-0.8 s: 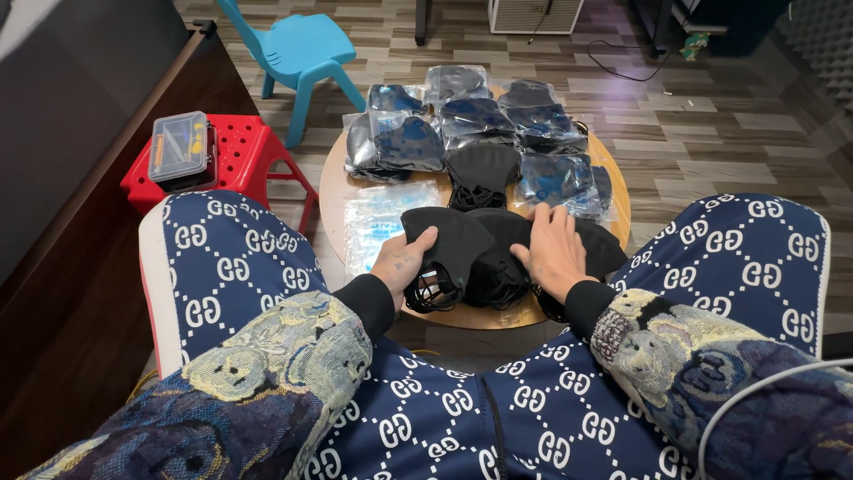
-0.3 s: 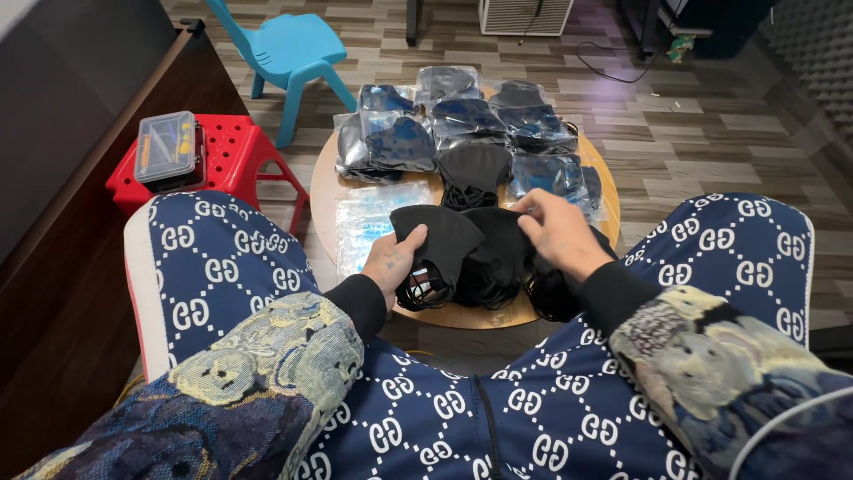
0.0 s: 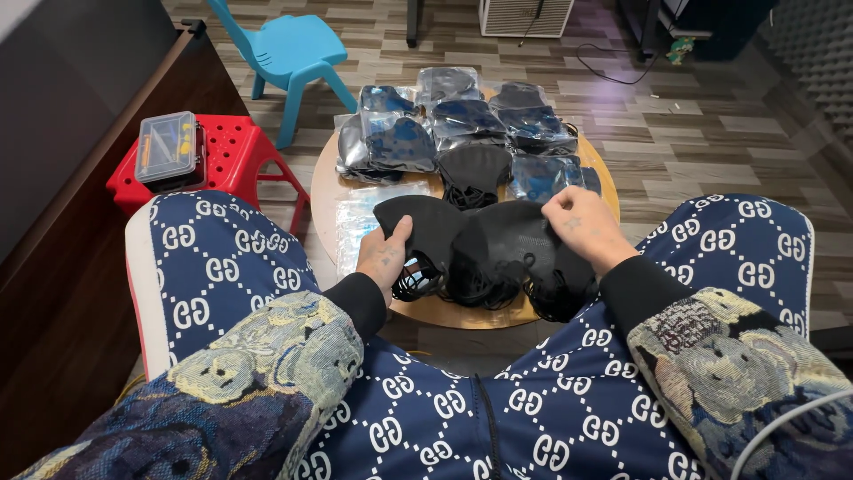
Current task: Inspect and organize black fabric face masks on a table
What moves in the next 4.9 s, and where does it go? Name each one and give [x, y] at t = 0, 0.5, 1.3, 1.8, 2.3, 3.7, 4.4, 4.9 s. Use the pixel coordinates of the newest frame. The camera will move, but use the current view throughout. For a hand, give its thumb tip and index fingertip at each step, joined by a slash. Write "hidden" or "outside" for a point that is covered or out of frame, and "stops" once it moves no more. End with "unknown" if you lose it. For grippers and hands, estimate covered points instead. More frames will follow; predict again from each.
bunch of black fabric masks: [417, 237] [440, 249] [461, 246] [456, 239] [466, 255] [480, 239] stops
single black fabric mask: [505, 240] [460, 243] hidden hidden hidden hidden hidden hidden
clear plastic bag: [373, 224] [373, 224] [373, 224] [373, 224] [373, 224] [388, 244] [385, 241] [391, 247]
left hand: [416, 213]/[402, 226] [451, 218]/[437, 228] [456, 209]/[447, 226] [419, 183]/[439, 179] [444, 213]/[441, 216] [364, 264]/[319, 266] [360, 237]/[326, 231] [396, 230]/[385, 240]
right hand: [544, 211]/[541, 211] [489, 230]/[491, 223] [483, 222]/[484, 230] [483, 218]/[478, 246] [480, 226]/[486, 250] [484, 223]/[494, 211] [485, 225]/[494, 211] [484, 228]/[489, 219]

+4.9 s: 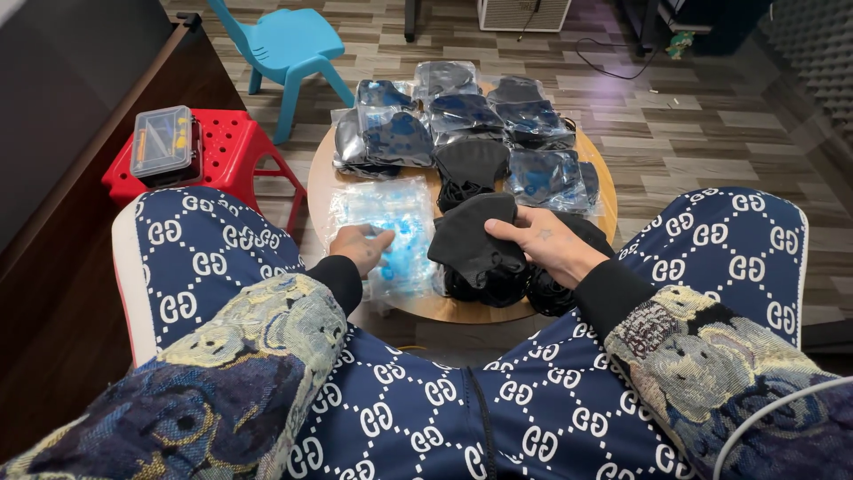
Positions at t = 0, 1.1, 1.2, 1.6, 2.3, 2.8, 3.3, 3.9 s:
bunch of black fabric masks: [476, 237] [475, 236] [474, 244] [471, 248] [464, 238] [466, 232] [450, 217] [448, 189]
clear plastic bag: [386, 244] [461, 247] [467, 246] [468, 248] [464, 237] [461, 227] [447, 213] [443, 180]
left hand: [392, 226]/[381, 236] [447, 244]/[441, 232] [450, 241]/[435, 232] [456, 242]/[443, 231] [453, 224]/[441, 219] [455, 214]/[442, 221] [445, 201]/[426, 208] [439, 167]/[426, 182]
right hand: [480, 225]/[485, 215] [473, 224]/[474, 213] [472, 235]/[473, 224] [484, 247]/[491, 245] [482, 230]/[486, 234] [468, 221]/[473, 229] [482, 216]/[485, 223] [454, 219]/[453, 228]

